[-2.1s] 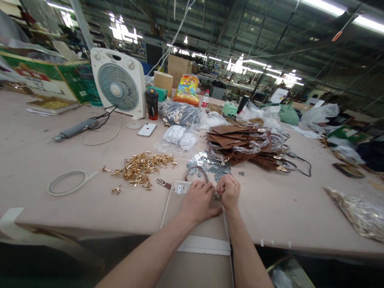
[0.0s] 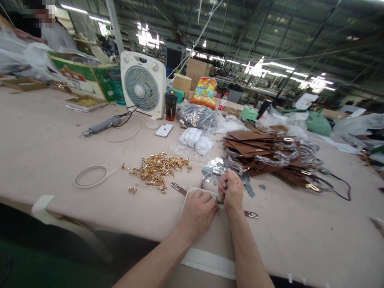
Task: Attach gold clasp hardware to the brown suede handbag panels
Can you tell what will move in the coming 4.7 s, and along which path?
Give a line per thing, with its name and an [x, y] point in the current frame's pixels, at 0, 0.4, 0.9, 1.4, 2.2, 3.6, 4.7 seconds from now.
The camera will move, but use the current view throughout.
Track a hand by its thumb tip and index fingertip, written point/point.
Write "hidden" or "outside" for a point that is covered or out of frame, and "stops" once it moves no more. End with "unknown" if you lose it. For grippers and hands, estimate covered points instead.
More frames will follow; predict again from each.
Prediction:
gray cylindrical pressing tool: [223, 193] [221, 197] [231, 203] [231, 206] [219, 206] hidden [222, 201]
left hand: [217, 206]/[214, 209] [217, 205]/[214, 208] [217, 205]/[217, 200] [224, 214]/[220, 197] [220, 211]/[217, 200] [221, 212]/[217, 199] [224, 211]/[217, 199]
right hand: [229, 170]/[227, 182] [228, 174]/[226, 187] [225, 194]/[222, 204] [249, 195]/[242, 208] [229, 194]/[224, 206] unknown

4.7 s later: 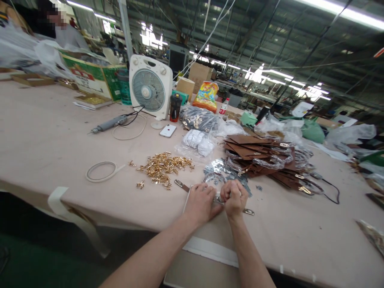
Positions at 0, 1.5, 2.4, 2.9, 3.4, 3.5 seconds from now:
beige-backed handbag panel with brown straps: [210, 236] [218, 237] [219, 235] stops
gray cylindrical pressing tool: [224, 197] [269, 218] [226, 197] [227, 194] [219, 191] [219, 191]
right hand: [232, 181]/[230, 194] [287, 201]/[281, 212] [236, 190]/[230, 202] [238, 178]/[233, 190] [221, 171]/[220, 185] [221, 172]/[220, 186]

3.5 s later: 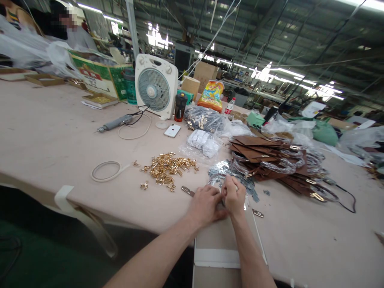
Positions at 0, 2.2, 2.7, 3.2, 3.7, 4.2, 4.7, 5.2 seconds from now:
beige-backed handbag panel with brown straps: [224, 240] hidden [225, 248] [227, 251] [228, 249] [229, 246] stops
gray cylindrical pressing tool: [226, 197] hidden [249, 229] [250, 229] [234, 215] [217, 209] [216, 209] [211, 205]

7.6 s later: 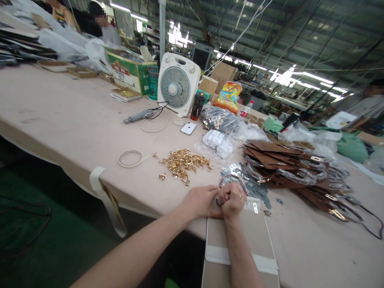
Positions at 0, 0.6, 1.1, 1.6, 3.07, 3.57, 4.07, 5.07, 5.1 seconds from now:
beige-backed handbag panel with brown straps: [239, 242] [237, 242] [233, 232] [239, 231] hidden [210, 202] [235, 240] [238, 241] [238, 241]
gray cylindrical pressing tool: [221, 199] [229, 198] [265, 216] hidden hidden hidden hidden [357, 269] [357, 269]
long off-white tape strip: [108, 201] [108, 201] hidden hidden [97, 214] [90, 217] [119, 244] [147, 246] [147, 246]
left hand: [226, 219]/[224, 196] [224, 218]/[223, 198] [222, 208]/[225, 190] [223, 199]/[225, 187] [79, 182]/[74, 178] [86, 176]/[88, 181] [161, 193]/[162, 195] [226, 228]/[231, 231] [226, 228]/[231, 230]
right hand: [237, 183]/[233, 195] [233, 184]/[231, 198] [277, 202]/[268, 212] [321, 222]/[324, 220] unknown

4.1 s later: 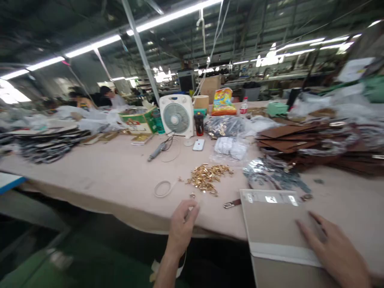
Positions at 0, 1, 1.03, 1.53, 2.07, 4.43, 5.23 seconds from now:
long off-white tape strip: [181, 260] [207, 259] [206, 258] [208, 253] [212, 249] hidden hidden
left hand: [197, 207]/[199, 209] [266, 223]/[272, 224] [266, 223]/[272, 223] [266, 224]/[272, 226] [265, 223]/[270, 228] unknown
right hand: [298, 219]/[305, 214] [270, 225]/[264, 220] [270, 225]/[265, 219] [272, 225]/[267, 220] [270, 225]/[267, 223] unknown

